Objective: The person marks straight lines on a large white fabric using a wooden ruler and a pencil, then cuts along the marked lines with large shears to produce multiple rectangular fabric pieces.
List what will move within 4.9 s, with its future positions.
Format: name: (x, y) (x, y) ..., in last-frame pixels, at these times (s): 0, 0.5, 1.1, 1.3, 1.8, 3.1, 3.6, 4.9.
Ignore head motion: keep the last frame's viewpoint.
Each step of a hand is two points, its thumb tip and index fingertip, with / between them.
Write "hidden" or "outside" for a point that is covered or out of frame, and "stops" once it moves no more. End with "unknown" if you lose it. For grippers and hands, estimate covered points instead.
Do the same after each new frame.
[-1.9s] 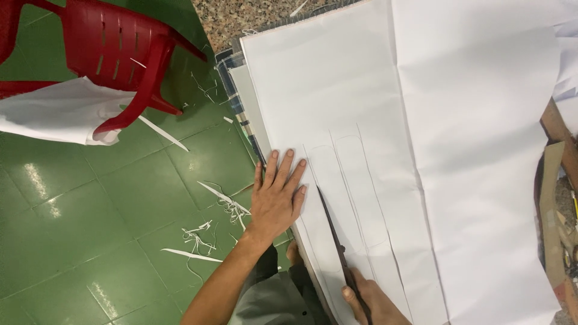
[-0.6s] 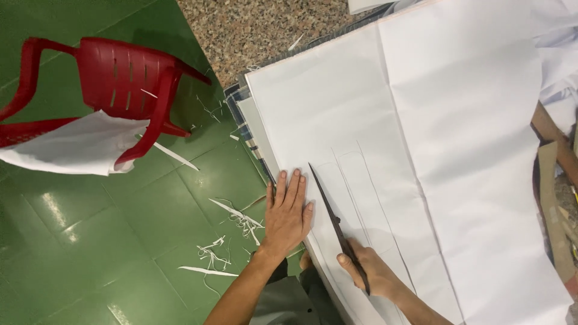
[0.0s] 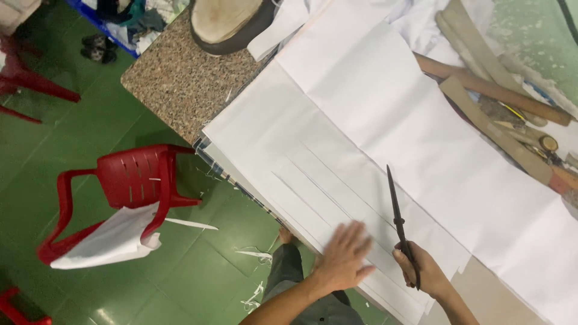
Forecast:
large black shears: (399, 224) (294, 250) (227, 245) (226, 247) (231, 221) (251, 193) (258, 201) (327, 316)
long white fabric strip: (350, 255) (350, 255) (350, 255) (350, 255) (350, 255) (350, 255) (350, 255) (356, 134)
left hand: (378, 269)/(374, 238) (270, 159)/(281, 138) (268, 157)/(278, 139) (268, 157)/(279, 140) (267, 155)/(278, 139) (266, 152)/(275, 135) (266, 154)/(274, 136) (333, 164)/(336, 135)
right hand: (394, 252)/(395, 257) (278, 272)/(281, 263) (206, 266)/(202, 260) (205, 268)/(204, 261) (208, 231)/(209, 237) (231, 198)/(224, 211) (244, 212)/(236, 229) outside

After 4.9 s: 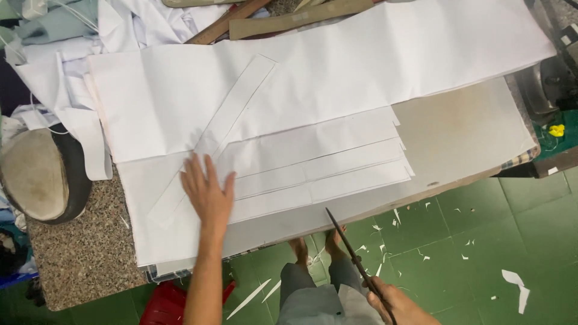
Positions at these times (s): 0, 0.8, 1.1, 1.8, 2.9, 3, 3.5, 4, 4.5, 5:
large black shears: (358, 260) (337, 254) (327, 244) (349, 258) (439, 147) (446, 138) (434, 149) (433, 148) (431, 148) (411, 154)
long white fabric strip: (212, 140) (221, 106) stops
left hand: (234, 172)/(207, 155) (256, 199)/(228, 184) (256, 200)/(228, 185) (256, 201)/(228, 186) (383, 180)/(358, 186) (381, 179)/(357, 185) (381, 179)/(357, 185) (381, 179)/(357, 185) (381, 180)/(357, 185) (349, 186)/(324, 191)
right hand: (367, 293)/(359, 289) (344, 280)/(338, 286) (328, 273)/(322, 261) (364, 286)/(354, 290) unknown

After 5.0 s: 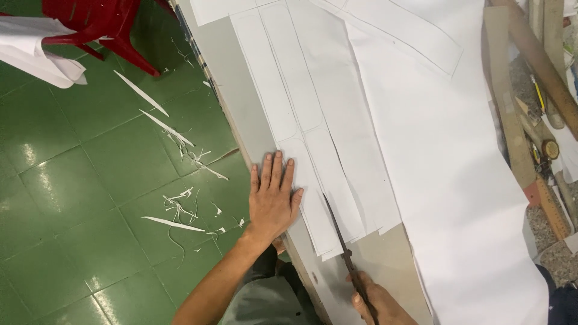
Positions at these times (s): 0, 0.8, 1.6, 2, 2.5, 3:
large black shears: (346, 254) (339, 229) (339, 226) (333, 210) (332, 199) (375, 243)
short white fabric piece: (310, 197) (310, 197) (310, 197) (310, 197) (310, 197) (312, 221)
left hand: (303, 189)/(292, 159) (302, 188)/(292, 159) (303, 188)/(294, 160) (301, 188)/(293, 161) (302, 189)/(293, 161) (313, 220)/(303, 192)
right hand: (354, 291)/(344, 282) (343, 261)/(340, 247) (341, 256)/(336, 249) (331, 240)/(332, 244) (332, 231)/(334, 231) (380, 279)/(363, 277)

